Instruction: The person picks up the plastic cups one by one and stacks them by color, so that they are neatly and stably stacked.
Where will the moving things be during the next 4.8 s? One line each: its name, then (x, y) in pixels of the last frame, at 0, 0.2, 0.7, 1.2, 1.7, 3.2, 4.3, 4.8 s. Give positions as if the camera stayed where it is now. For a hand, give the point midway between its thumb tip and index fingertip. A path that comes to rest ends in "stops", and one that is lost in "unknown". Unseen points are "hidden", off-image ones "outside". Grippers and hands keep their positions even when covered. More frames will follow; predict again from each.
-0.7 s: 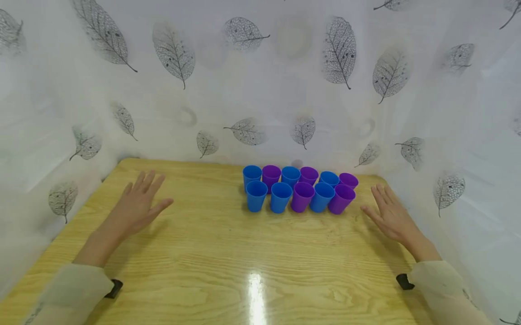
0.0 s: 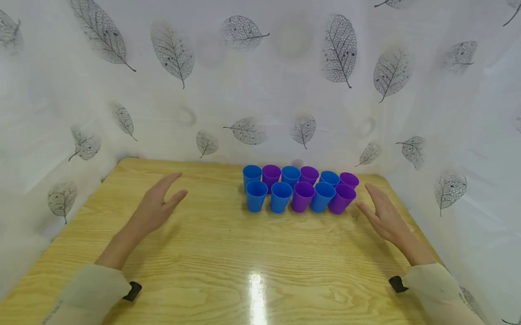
blue plastic cup: (256, 197) (256, 197) (256, 197) (256, 197) (256, 197) (256, 196) (254, 200) (242, 208)
blue plastic cup: (280, 197) (280, 197) (280, 197) (280, 197) (280, 197) (280, 197) (277, 201) (267, 206)
left hand: (183, 182) (190, 182) (206, 183) (222, 186) (234, 187) (255, 190) (255, 194) (241, 202)
right hand: (362, 193) (359, 192) (346, 192) (334, 189) (319, 188) (284, 191) (278, 198) (267, 203)

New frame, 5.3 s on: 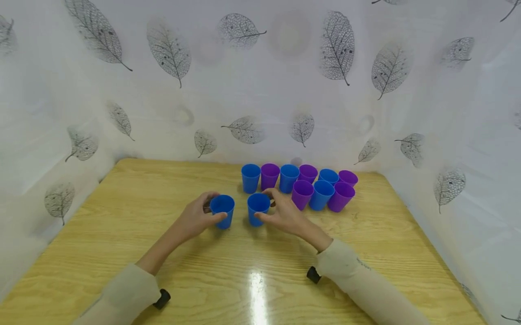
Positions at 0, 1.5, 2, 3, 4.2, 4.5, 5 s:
blue plastic cup: (223, 211) (213, 212) (213, 213) (212, 218) stops
blue plastic cup: (258, 209) (254, 203) (246, 192) (214, 188) (212, 205) stops
right hand: (259, 204) (254, 198) (245, 186) (212, 183) (215, 189) (219, 189) (228, 188)

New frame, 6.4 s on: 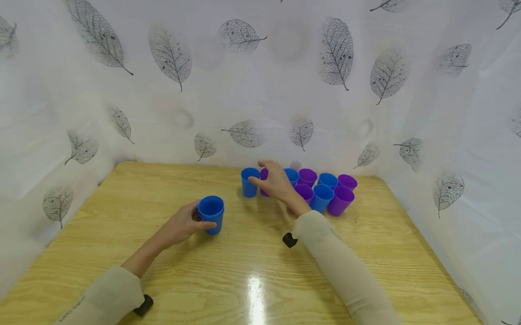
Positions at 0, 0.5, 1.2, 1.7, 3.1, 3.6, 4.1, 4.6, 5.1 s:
blue plastic cup: (250, 181) (250, 182) (250, 179) (252, 171) (250, 202) (226, 196) (206, 190) (211, 192) (211, 204)
right hand: (254, 170) (248, 173) (248, 172) (252, 163) (247, 194) (223, 187) (201, 181) (206, 183) (210, 185)

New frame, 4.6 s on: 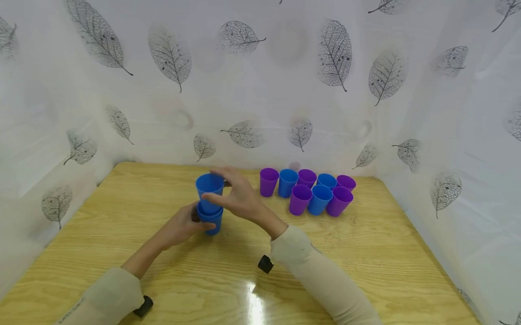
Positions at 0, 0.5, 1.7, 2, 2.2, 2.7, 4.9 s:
blue plastic cup: (210, 192) (210, 204) stops
right hand: (205, 184) (209, 186) (249, 185) (259, 183) (267, 180) (286, 173) (286, 175)

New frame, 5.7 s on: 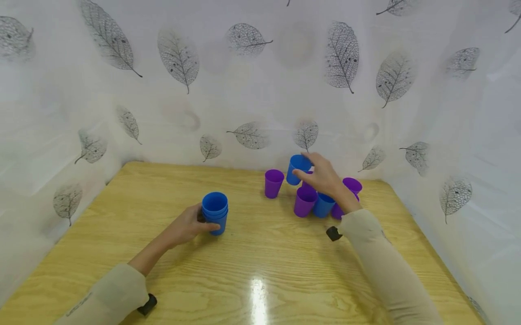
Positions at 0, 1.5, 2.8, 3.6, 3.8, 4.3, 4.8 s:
blue plastic cup: (297, 170) (290, 198) (251, 197) (223, 183) (217, 183) (214, 187) (214, 199)
right hand: (298, 162) (289, 191) (248, 190) (219, 174) (213, 174) (209, 179) (214, 185)

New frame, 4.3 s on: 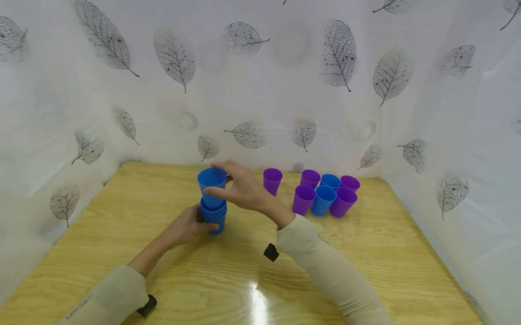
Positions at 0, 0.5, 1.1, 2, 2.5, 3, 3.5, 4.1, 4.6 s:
blue plastic cup: (212, 187) (213, 199) stops
right hand: (208, 179) (212, 184) (232, 183) (264, 184) (293, 183) (320, 181) (336, 185) (332, 193) (330, 195)

